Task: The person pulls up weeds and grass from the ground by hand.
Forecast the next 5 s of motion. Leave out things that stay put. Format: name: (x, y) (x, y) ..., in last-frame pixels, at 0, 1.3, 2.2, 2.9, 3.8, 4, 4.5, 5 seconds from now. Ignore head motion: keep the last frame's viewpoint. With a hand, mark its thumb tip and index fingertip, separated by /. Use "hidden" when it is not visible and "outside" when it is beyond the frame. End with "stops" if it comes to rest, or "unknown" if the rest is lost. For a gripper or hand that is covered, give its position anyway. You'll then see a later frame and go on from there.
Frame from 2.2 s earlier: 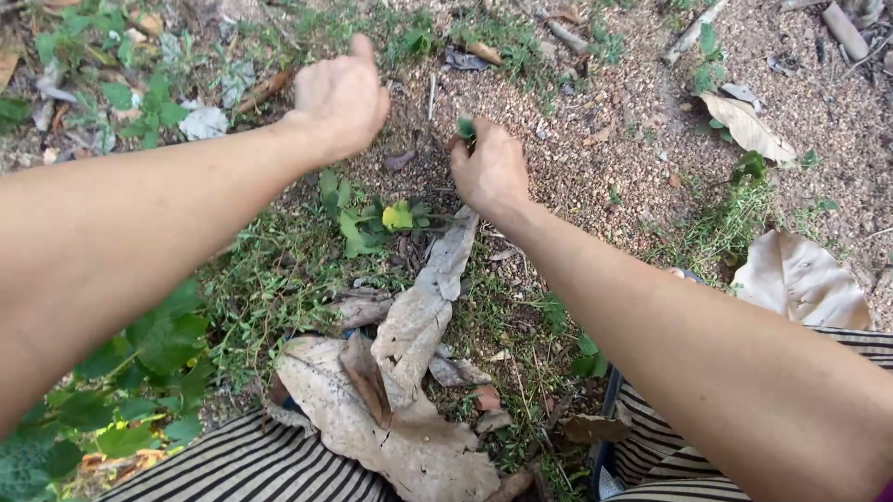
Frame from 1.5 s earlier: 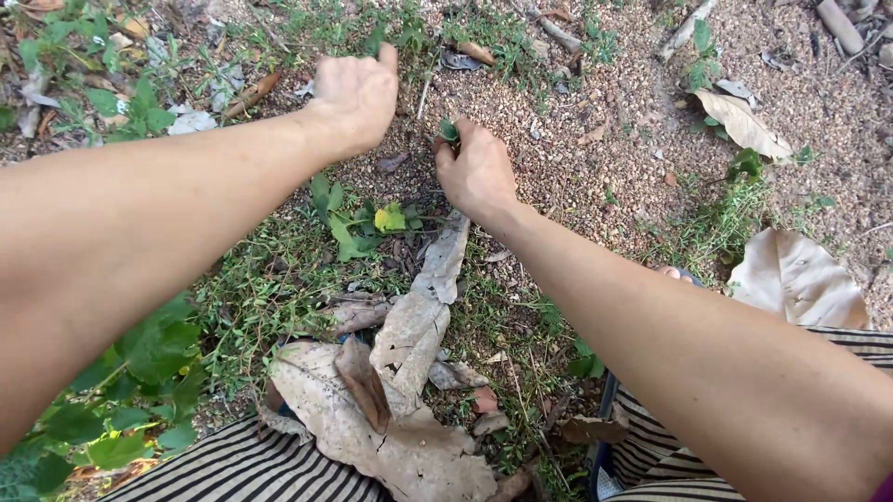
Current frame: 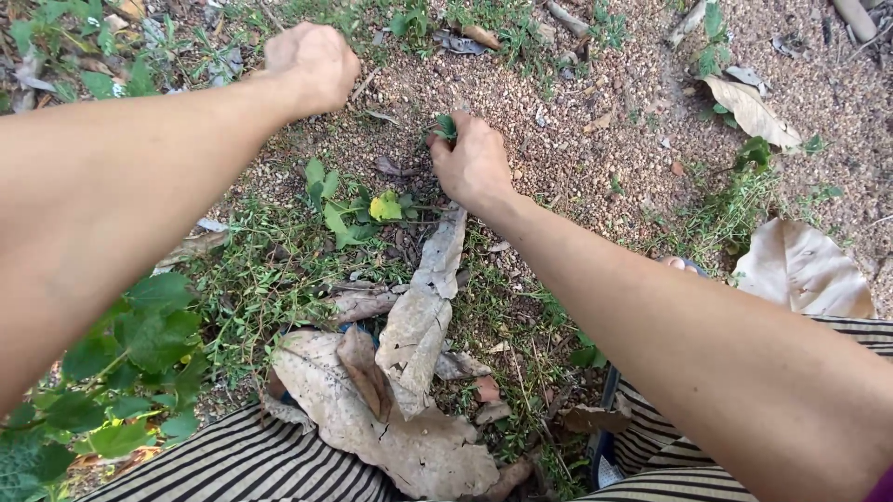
small rolled green leaf: (445, 127) (441, 129) (420, 122) (422, 128) (421, 135) stops
left hand: (343, 62)/(330, 76) (332, 83)/(325, 101) (358, 117)/(347, 109) (342, 87)/(330, 65) (296, 51)/(268, 56) (337, 114)/(315, 123) (253, 106)/(235, 111) (364, 171)/(346, 186)
right hand: (438, 139)/(439, 138) (441, 146)/(436, 143) (412, 137)/(424, 134) (419, 142)/(423, 141) (416, 148)/(426, 154) (418, 148)/(420, 152) stops

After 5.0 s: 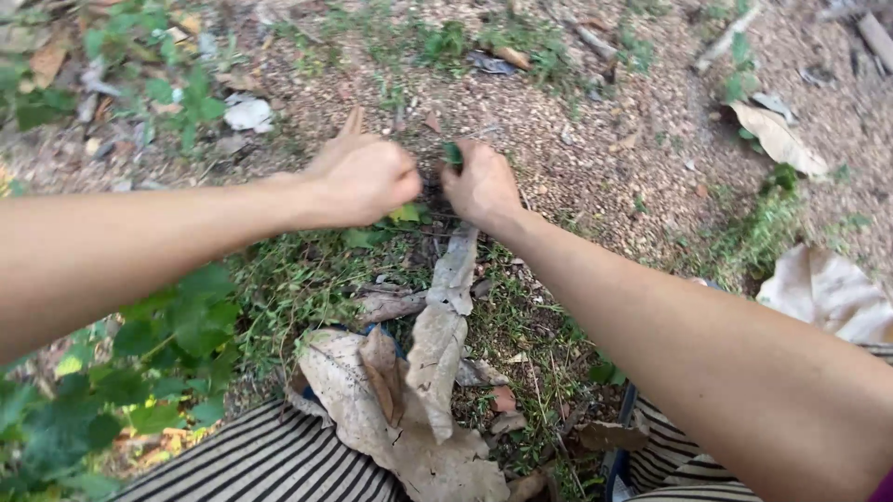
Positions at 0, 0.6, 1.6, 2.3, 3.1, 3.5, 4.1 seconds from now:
small rolled green leaf: (452, 153) (432, 153) (420, 150) stops
left hand: (398, 180)/(380, 192) (257, 114)/(251, 113) (278, 152)/(274, 146) (282, 131)/(272, 110) (288, 156)/(286, 137) (298, 168)/(280, 174) (280, 181)/(258, 176)
right hand: (446, 165)/(451, 164) (424, 169)/(432, 172) (418, 166)/(424, 162) (427, 172)/(422, 172) (420, 170)/(421, 167) (418, 172)/(420, 171) (412, 169)/(419, 158)

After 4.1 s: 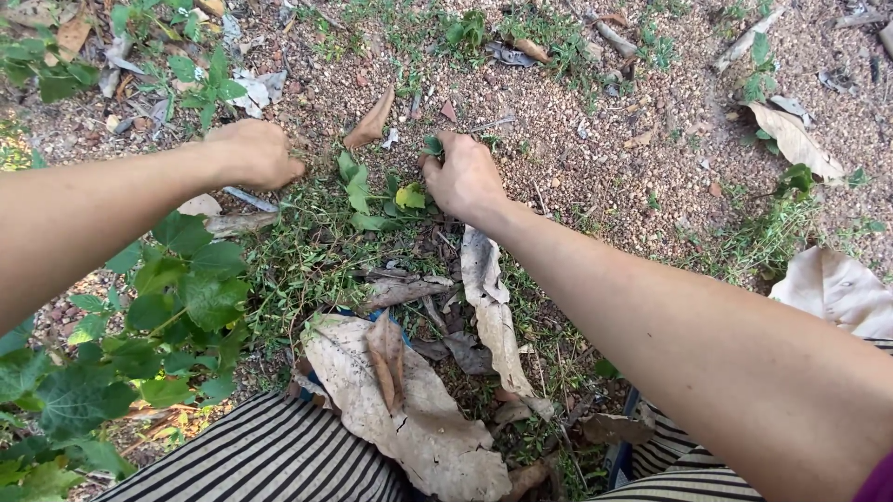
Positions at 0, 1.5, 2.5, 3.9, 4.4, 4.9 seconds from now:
small rolled green leaf: (433, 144) (451, 141) (447, 137) (447, 146) stops
curled brown dry leaf: (370, 121) (426, 236) (426, 219) stops
green sprig with a yellow leaf: (374, 199) (377, 286) (383, 241) stops
left hand: (297, 168)/(276, 163) (396, 258)/(398, 238) (417, 159)/(412, 120) (426, 147)/(403, 133) (439, 153)/(418, 157) (434, 161)/(419, 158)
right hand: (427, 158)/(434, 148) (444, 152)/(450, 150) (444, 156)/(458, 134) (447, 158)/(457, 150) stops

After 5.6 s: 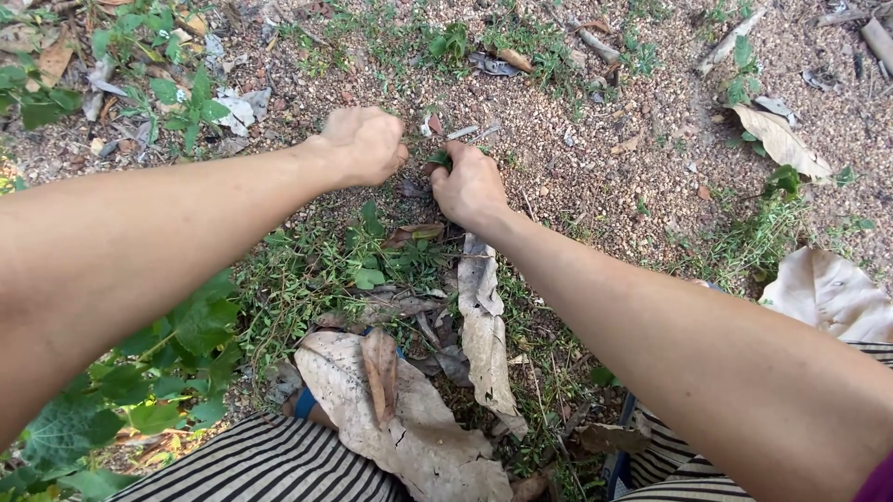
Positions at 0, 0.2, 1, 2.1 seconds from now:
small rolled green leaf: (440, 158) (437, 156) (445, 154) (402, 192)
left hand: (404, 155)/(386, 151) (407, 150)/(397, 154) (417, 140)/(406, 133) (387, 143)/(364, 146)
right hand: (440, 172)/(442, 164) (437, 169)/(441, 161) (444, 167)/(446, 160) (390, 212)/(410, 217)

